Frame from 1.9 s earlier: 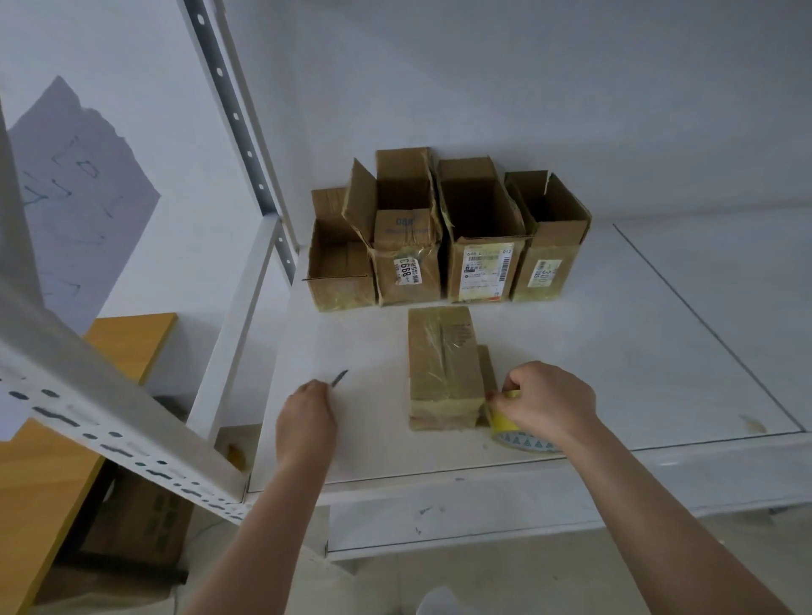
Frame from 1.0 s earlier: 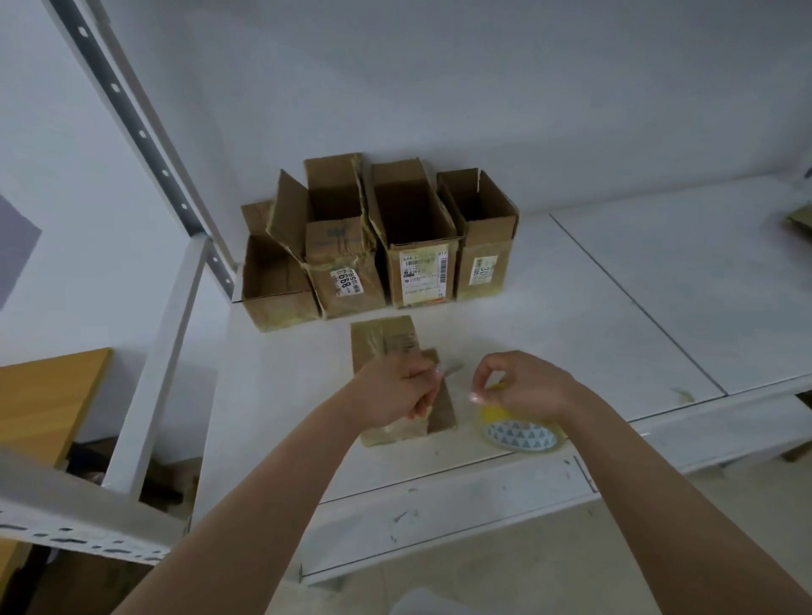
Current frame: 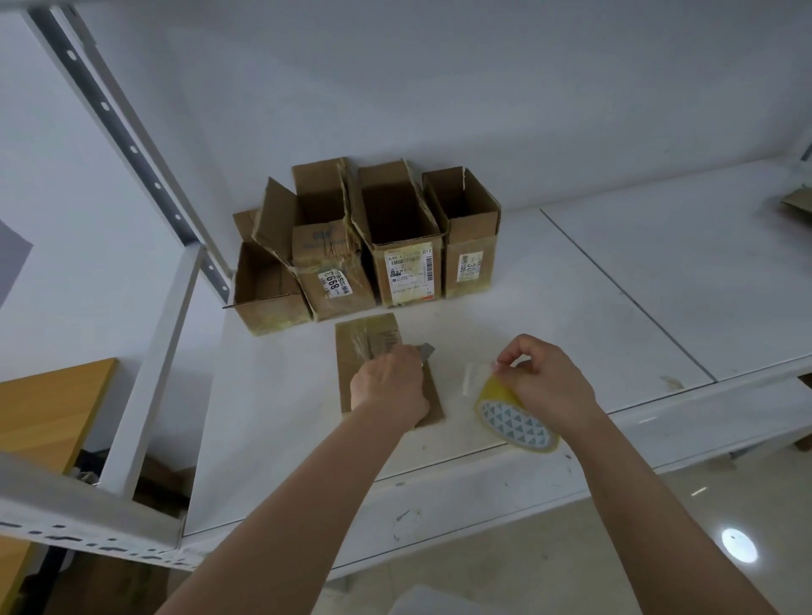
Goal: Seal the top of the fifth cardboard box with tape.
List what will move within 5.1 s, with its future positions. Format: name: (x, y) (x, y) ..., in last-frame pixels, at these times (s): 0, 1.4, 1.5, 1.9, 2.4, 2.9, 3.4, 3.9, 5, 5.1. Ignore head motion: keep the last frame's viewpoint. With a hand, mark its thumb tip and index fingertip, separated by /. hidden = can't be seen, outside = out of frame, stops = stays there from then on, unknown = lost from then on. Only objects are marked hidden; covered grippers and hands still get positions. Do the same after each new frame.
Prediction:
small taped cardboard box: (378, 369) (371, 374) (371, 374) (368, 374) (377, 372) (378, 368) (363, 377) (340, 367) (372, 391) (367, 387)
yellow tape roll: (516, 415) (502, 383) stops
yellow utility knife: (416, 359) (277, 429) (280, 436) (270, 458) stops
left hand: (416, 391)/(413, 367) (266, 427)/(274, 423) (273, 438)/(274, 424) (350, 400)/(355, 378) (369, 415)/(361, 380) (304, 367)/(303, 329) (326, 356)/(345, 338) (273, 333)/(299, 318) (359, 436)/(356, 395) (373, 425)/(357, 383)
right hand: (492, 360)/(498, 367) (490, 400)/(486, 378) (488, 403)/(488, 378) (380, 388)/(376, 365) (388, 416)/(390, 365) (388, 388)/(393, 343) (374, 379)/(384, 340) (410, 317)/(397, 341) (387, 412)/(378, 373) (399, 398)/(390, 354)

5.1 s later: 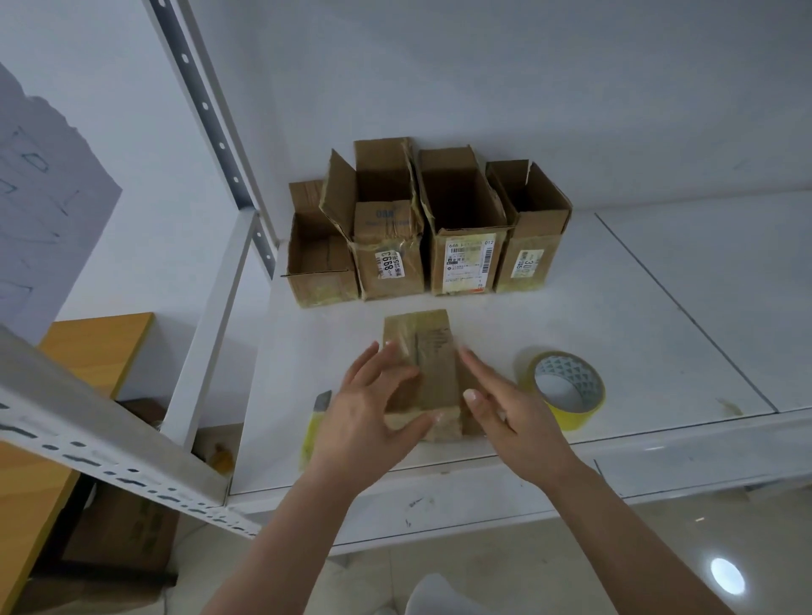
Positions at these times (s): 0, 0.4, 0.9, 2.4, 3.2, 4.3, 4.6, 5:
small taped cardboard box: (424, 373) (421, 366) (441, 349) (467, 287) (655, 265) (568, 238) stops
left hand: (434, 411)/(417, 367) (454, 379)/(419, 323) (386, 347)/(387, 302) (407, 273)/(397, 291) (631, 249)/(610, 280) (521, 216)/(517, 207) (563, 227)/(561, 205) (658, 335)/(657, 307)
right hand: (466, 388)/(457, 343) (498, 383)/(490, 363) (463, 390)/(451, 392) (507, 307)/(515, 332) (728, 275)/(753, 294) (614, 231)/(619, 218) (638, 247)/(643, 224) (691, 347)/(693, 317)

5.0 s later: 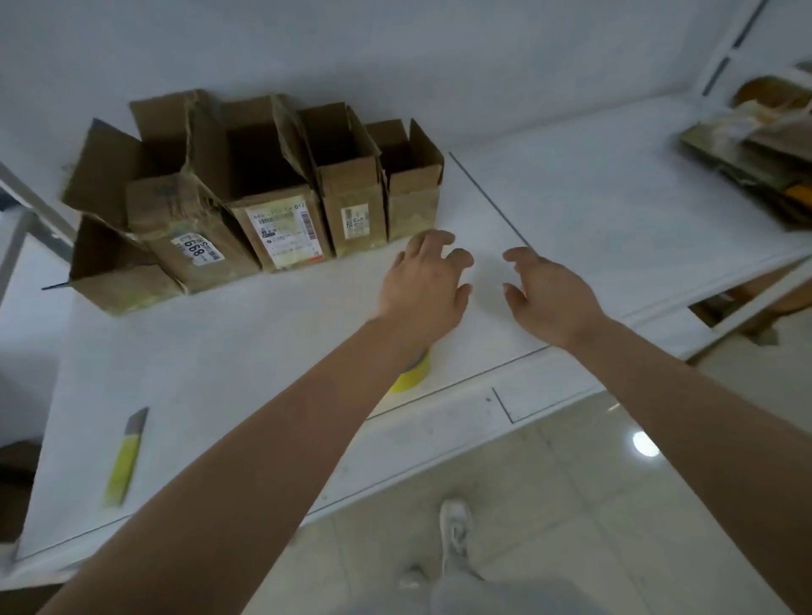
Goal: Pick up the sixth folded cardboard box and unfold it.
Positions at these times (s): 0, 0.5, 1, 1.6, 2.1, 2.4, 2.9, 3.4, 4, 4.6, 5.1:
cardboard box with torn surface: (787, 134) (787, 134) (787, 134) (787, 134) outside outside outside (773, 273) (580, 300) (264, 324) (252, 323)
left hand: (466, 279)/(467, 250) (641, 311)/(644, 283) outside outside (811, 145)/(769, 130) outside/(782, 113) outside/(798, 94) (765, 252)/(710, 244) (560, 296)/(509, 284) (184, 345)/(139, 315) (112, 312)/(166, 320)
right hand: (505, 284)/(508, 253) (690, 329)/(699, 297) outside outside outside outside outside outside (638, 278)/(658, 259) (311, 296)/(331, 282) (292, 258)/(267, 269)

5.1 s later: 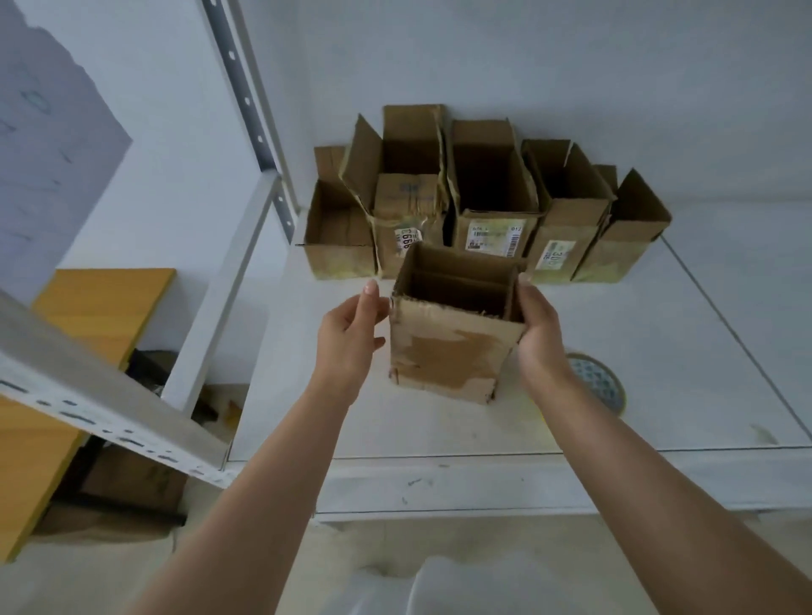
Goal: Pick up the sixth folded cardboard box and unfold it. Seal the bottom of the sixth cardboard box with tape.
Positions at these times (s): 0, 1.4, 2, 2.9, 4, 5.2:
yellow tape roll: (591, 387) (569, 402) (542, 282) (457, 287) (491, 285) (499, 287)
cardboard box with torn surface: (453, 323) (444, 339) (444, 338) (437, 341) (437, 341) (452, 348)
left hand: (371, 283)/(395, 300) (422, 296)/(424, 293) (423, 282)/(441, 276) (402, 254)/(425, 240) (380, 291)/(396, 292) (397, 307)/(417, 323)
right hand: (521, 278)/(488, 280) (536, 372)/(559, 384) (513, 289)/(507, 269) (468, 282)/(462, 289) (434, 252)/(438, 254) (446, 250)/(447, 253)

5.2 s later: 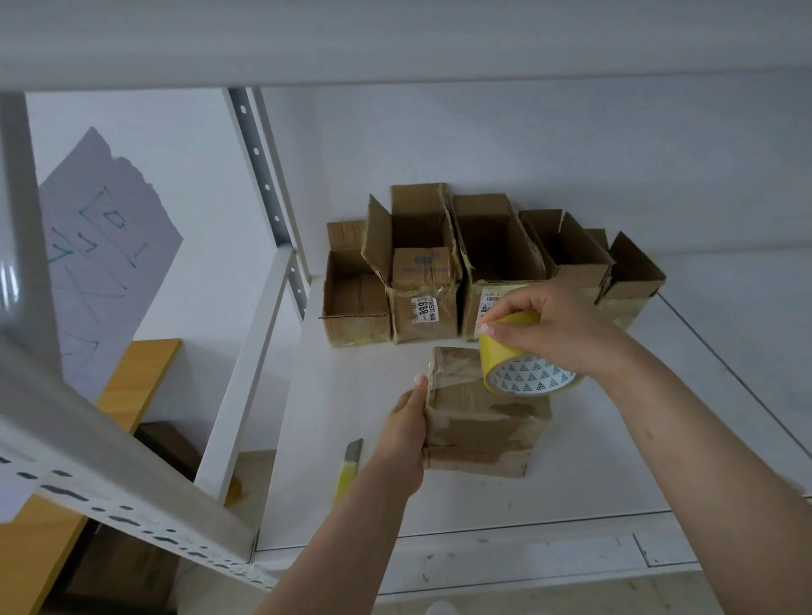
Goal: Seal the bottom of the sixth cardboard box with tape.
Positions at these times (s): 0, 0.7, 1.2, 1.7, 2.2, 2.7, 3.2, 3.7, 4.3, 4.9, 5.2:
yellow tape roll: (528, 356) (523, 355) (588, 367) (594, 422) (571, 422) (556, 424) (549, 432) (546, 414) (586, 428) (579, 433) (583, 434)
yellow utility knife: (346, 474) hidden hidden hidden hidden (356, 477) (546, 366) (529, 348) (542, 365) (540, 344) (538, 346)
cardboard box with torn surface: (485, 416) (487, 418) (487, 412) (486, 411) (466, 410) (457, 405) (457, 405) (457, 405) (457, 405) (463, 395) (453, 391)
left hand: (423, 375)/(441, 389) (513, 433)/(479, 327) (508, 430)/(487, 339) (510, 432)/(490, 339) (534, 409)/(519, 340) (350, 454)/(324, 460) (496, 348)/(499, 376) (497, 343)/(499, 371) (515, 363)/(504, 386) (502, 343)/(495, 363) (513, 375)/(490, 345)
right hand: (477, 325)/(479, 328) (500, 310)/(487, 310) (547, 316)/(572, 348) (557, 374)/(598, 400) (539, 373)/(575, 399) (528, 376)/(567, 403) (530, 386)/(559, 409) (534, 388)/(537, 395) (541, 386)/(551, 387) (561, 385)/(568, 392) (576, 385)/(581, 390)

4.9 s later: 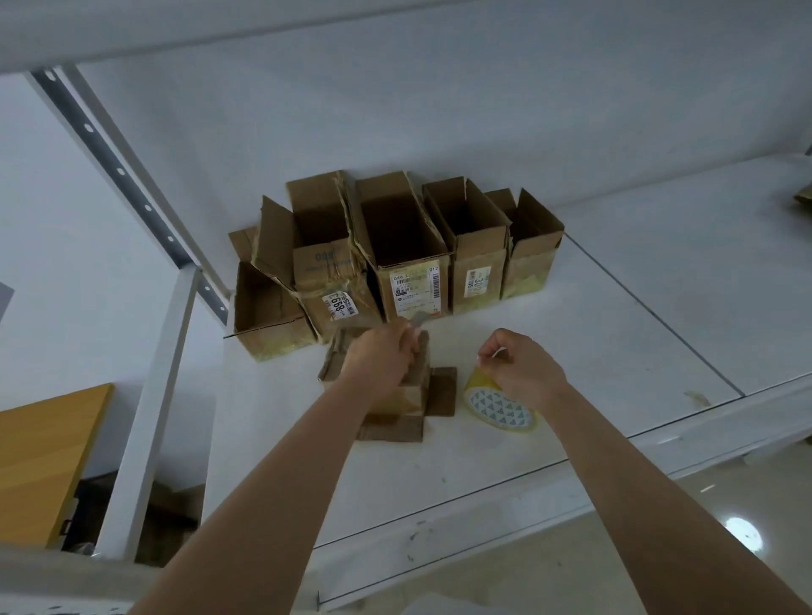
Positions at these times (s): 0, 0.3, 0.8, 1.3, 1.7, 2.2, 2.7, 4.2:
yellow tape roll: (500, 397) (503, 397) (495, 391) (474, 386) (447, 402) (444, 411) (495, 424) (465, 450)
yellow utility knife: (411, 327) (418, 326) (398, 395) (386, 337) (368, 336) (324, 362) (298, 405) (407, 358)
cardboard box with torn surface: (382, 385) (373, 384) (375, 410) (364, 433) stops
left hand: (411, 326)/(409, 347) (432, 354)/(403, 330) (396, 441)/(420, 385) (435, 342)/(428, 340) (405, 330)/(399, 354) (358, 348)/(350, 386) (318, 389)/(320, 422) (408, 353)/(414, 396)
right hand: (478, 354)/(484, 360) (491, 351)/(495, 355) (481, 340)/(482, 343) (444, 330)/(448, 333) (410, 346)/(414, 329) (409, 365)/(413, 348) (430, 378)/(460, 374) (419, 401)/(442, 404)

